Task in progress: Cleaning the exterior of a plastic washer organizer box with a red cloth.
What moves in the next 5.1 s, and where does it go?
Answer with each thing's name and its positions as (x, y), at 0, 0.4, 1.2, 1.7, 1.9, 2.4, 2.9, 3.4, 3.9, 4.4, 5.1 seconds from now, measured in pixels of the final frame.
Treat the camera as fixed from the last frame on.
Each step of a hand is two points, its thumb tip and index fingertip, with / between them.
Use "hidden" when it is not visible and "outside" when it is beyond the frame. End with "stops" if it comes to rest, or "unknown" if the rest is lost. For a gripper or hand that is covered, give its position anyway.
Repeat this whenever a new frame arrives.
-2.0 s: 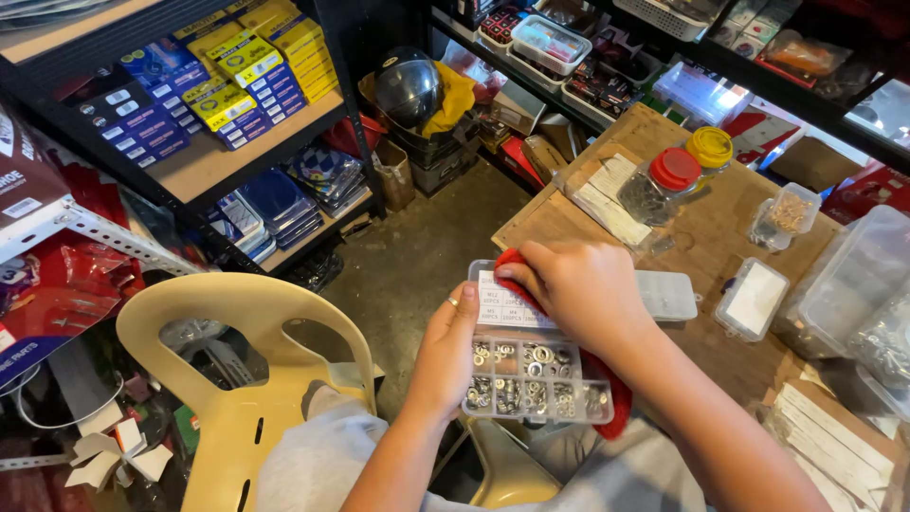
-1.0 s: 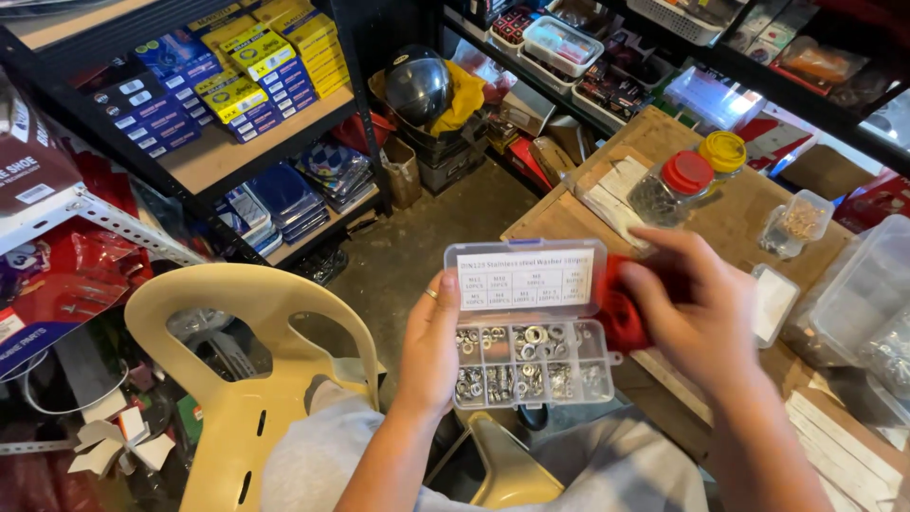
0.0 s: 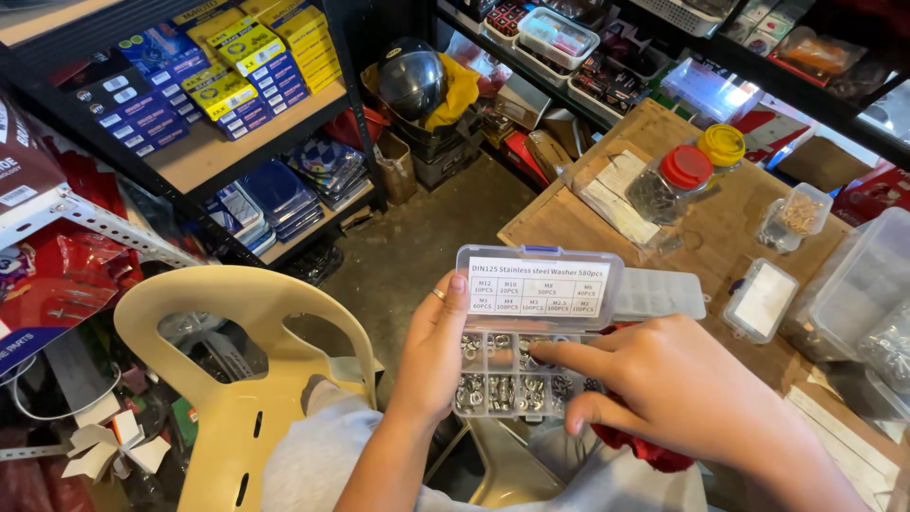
clear plastic washer organizer box: (535, 330) (524, 318) (543, 324) (545, 335) (548, 339) (508, 305) (509, 309) (511, 310) (516, 313) stops
red cloth: (643, 444) (638, 300) (658, 249) (559, 297) (572, 299) (619, 397) (606, 386) (581, 426) (579, 435) (576, 429) (625, 334)
left hand: (452, 281)/(489, 269) (440, 273)/(478, 268) (477, 277)/(510, 271) (480, 284)/(513, 279) (485, 286)/(522, 286) (417, 277)/(455, 264) (418, 282)/(456, 270) (416, 282)/(456, 266) (421, 283)/(460, 267) (428, 283)/(463, 264) (436, 282)/(474, 271)
right hand: (565, 424)/(549, 353) (650, 259)/(661, 223) (754, 176)/(658, 150) (517, 275)/(563, 261) (547, 235)/(570, 260) (635, 390)/(625, 355) (563, 405)/(556, 349) (555, 417)/(554, 384) (558, 420)/(556, 381) (561, 423)/(559, 366) (558, 402)/(543, 374)

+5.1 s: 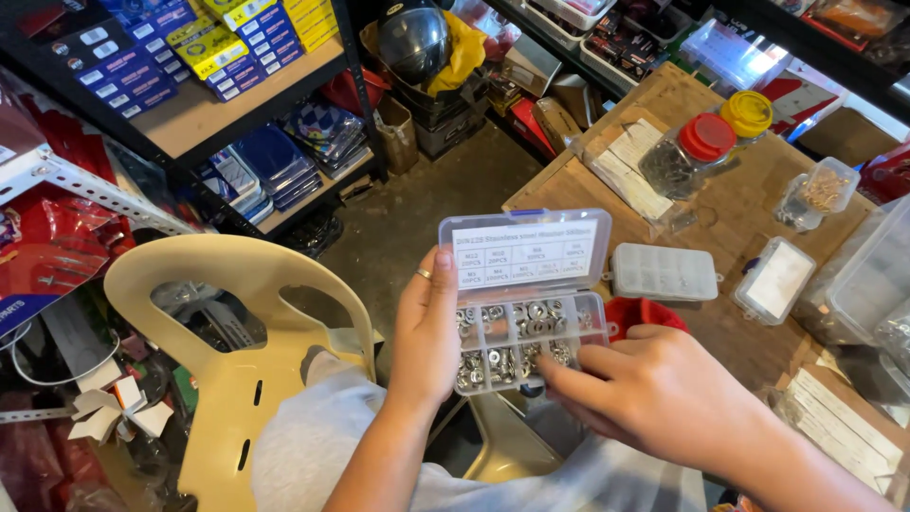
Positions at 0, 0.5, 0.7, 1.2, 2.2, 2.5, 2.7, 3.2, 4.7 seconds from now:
red cloth: (640, 319) (624, 331) (590, 425) (591, 416) (607, 394) (625, 400) (625, 403) (621, 403) (665, 368)
right hand: (567, 388)/(551, 359) (566, 392)/(562, 376) (565, 398)/(574, 379) (566, 397)/(569, 387) (585, 357)/(572, 355) (604, 329)/(590, 333) (603, 334)/(585, 339) (604, 362)/(576, 362) (617, 427)/(577, 361)

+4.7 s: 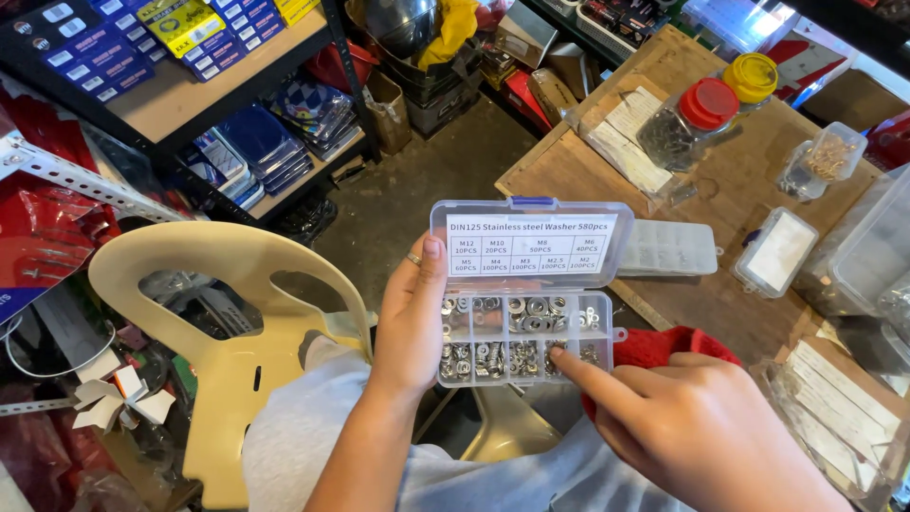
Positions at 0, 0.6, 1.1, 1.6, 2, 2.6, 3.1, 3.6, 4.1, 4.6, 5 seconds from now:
clear plastic washer organizer box: (526, 290) (518, 285) (520, 284) (522, 284) (526, 289) (518, 288) (514, 277) (517, 281) (519, 283) (513, 280) (504, 270)
red cloth: (657, 353) (631, 367) (614, 390) (601, 404) (562, 417) (654, 320) (568, 381) (603, 388) (565, 423) (555, 416) (554, 413)
left hand: (428, 248)/(472, 231) (423, 242)/(469, 231) (423, 242)/(466, 231) (427, 245)/(471, 231) (436, 244)/(479, 233) (434, 243)/(473, 236) (421, 240)/(460, 229) (419, 238)/(463, 229) (422, 244)/(463, 234) (422, 239)/(466, 230) (411, 234)/(449, 223)
right hand: (609, 413)/(567, 348) (611, 411)/(572, 360) (610, 402)/(582, 348) (596, 415)/(558, 356) (569, 403)/(536, 349) (557, 368)/(553, 363) (546, 356)/(541, 336) (603, 368)/(570, 342) (556, 394)/(536, 352) (554, 393)/(527, 356) (550, 381)/(520, 346)

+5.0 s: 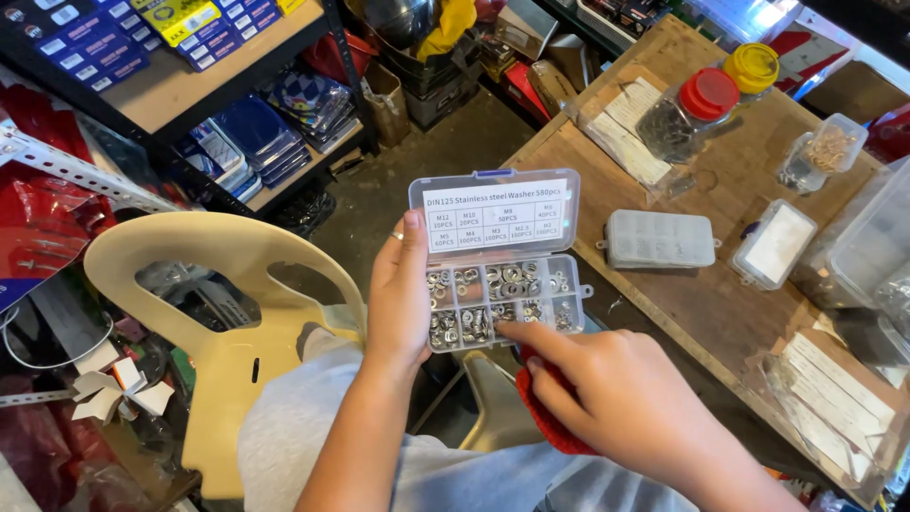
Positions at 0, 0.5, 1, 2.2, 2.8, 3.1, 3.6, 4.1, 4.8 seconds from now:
red cloth: (549, 401) (539, 402) (539, 404) (545, 394) (545, 389) (543, 388) (551, 388) (555, 382) (555, 368)
left hand: (406, 224)/(444, 213) (406, 223)/(443, 215) (405, 222)/(443, 215) (415, 227)/(455, 216) (415, 226)/(457, 215) (424, 227)/(466, 220) (404, 222)/(442, 220) (415, 224)/(453, 223) (415, 223)/(454, 220)
right hand: (544, 370)/(515, 335) (535, 371)/(512, 325) (534, 375)/(511, 315) (542, 364)/(528, 327) (547, 361)/(527, 330) (535, 356)/(549, 345) (537, 352)/(532, 332) (531, 352)/(553, 341) (534, 355)/(531, 337)

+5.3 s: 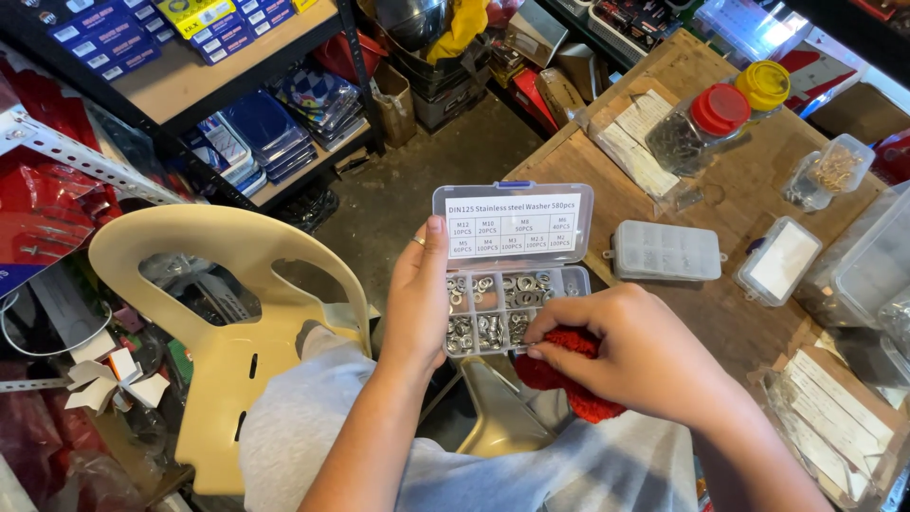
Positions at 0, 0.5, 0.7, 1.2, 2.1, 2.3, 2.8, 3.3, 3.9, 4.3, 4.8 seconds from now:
red cloth: (566, 370) (598, 373) (593, 368) (594, 360) (626, 375) (623, 376) (615, 369) (624, 374) (622, 377) (616, 375) (560, 365)
left hand: (429, 224)/(466, 220) (424, 226)/(464, 222) (425, 225)/(462, 222) (425, 226)/(465, 218) (405, 227)/(449, 216) (409, 228)/(449, 215) (408, 229)/(447, 212) (413, 236)/(457, 227) (414, 233)/(456, 219) (415, 229)/(456, 212) (409, 225)/(447, 209)
right hand: (546, 355)/(538, 350) (579, 308)/(564, 313) (575, 309)/(558, 312) (567, 330)/(574, 323) (627, 368)/(616, 334) (611, 370)/(596, 336) (597, 374)/(587, 324) (599, 397)/(588, 359) (601, 377)/(600, 337) (591, 384)/(592, 355) (543, 362)/(536, 328)

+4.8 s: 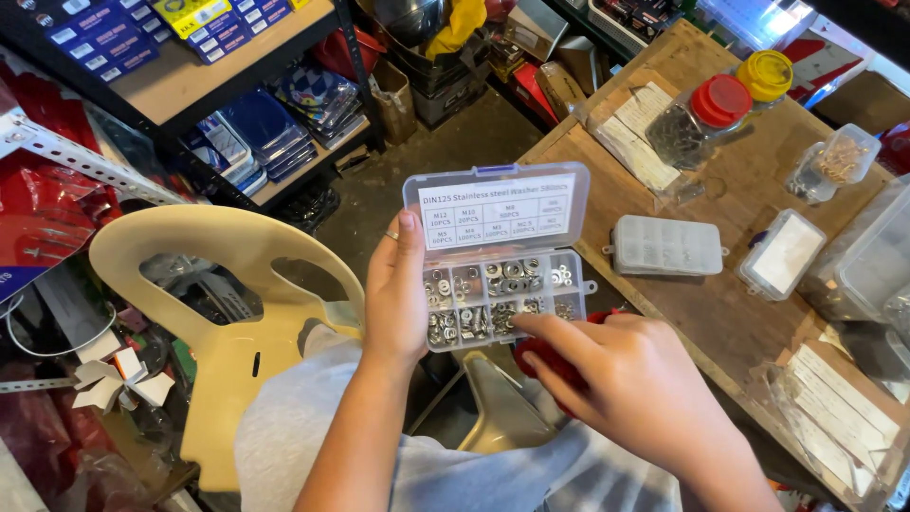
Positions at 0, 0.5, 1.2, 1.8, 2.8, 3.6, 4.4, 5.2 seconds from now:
red cloth: (555, 364) (540, 390) (541, 406) (558, 400) (550, 387) (563, 375) (590, 394) (568, 410)
left hand: (401, 224)/(440, 207) (401, 225)/(443, 212) (408, 223)/(448, 222) (432, 223)/(467, 222) (428, 226)/(465, 226) (449, 223)/(467, 215) (439, 221)/(463, 213) (425, 225)/(467, 220)
right hand: (538, 361)/(531, 326) (528, 375)/(511, 327) (513, 371)/(508, 345) (524, 347)/(521, 348) (520, 347)/(517, 347) (530, 314)/(518, 330) (580, 295)/(537, 315) (564, 355)/(527, 325)

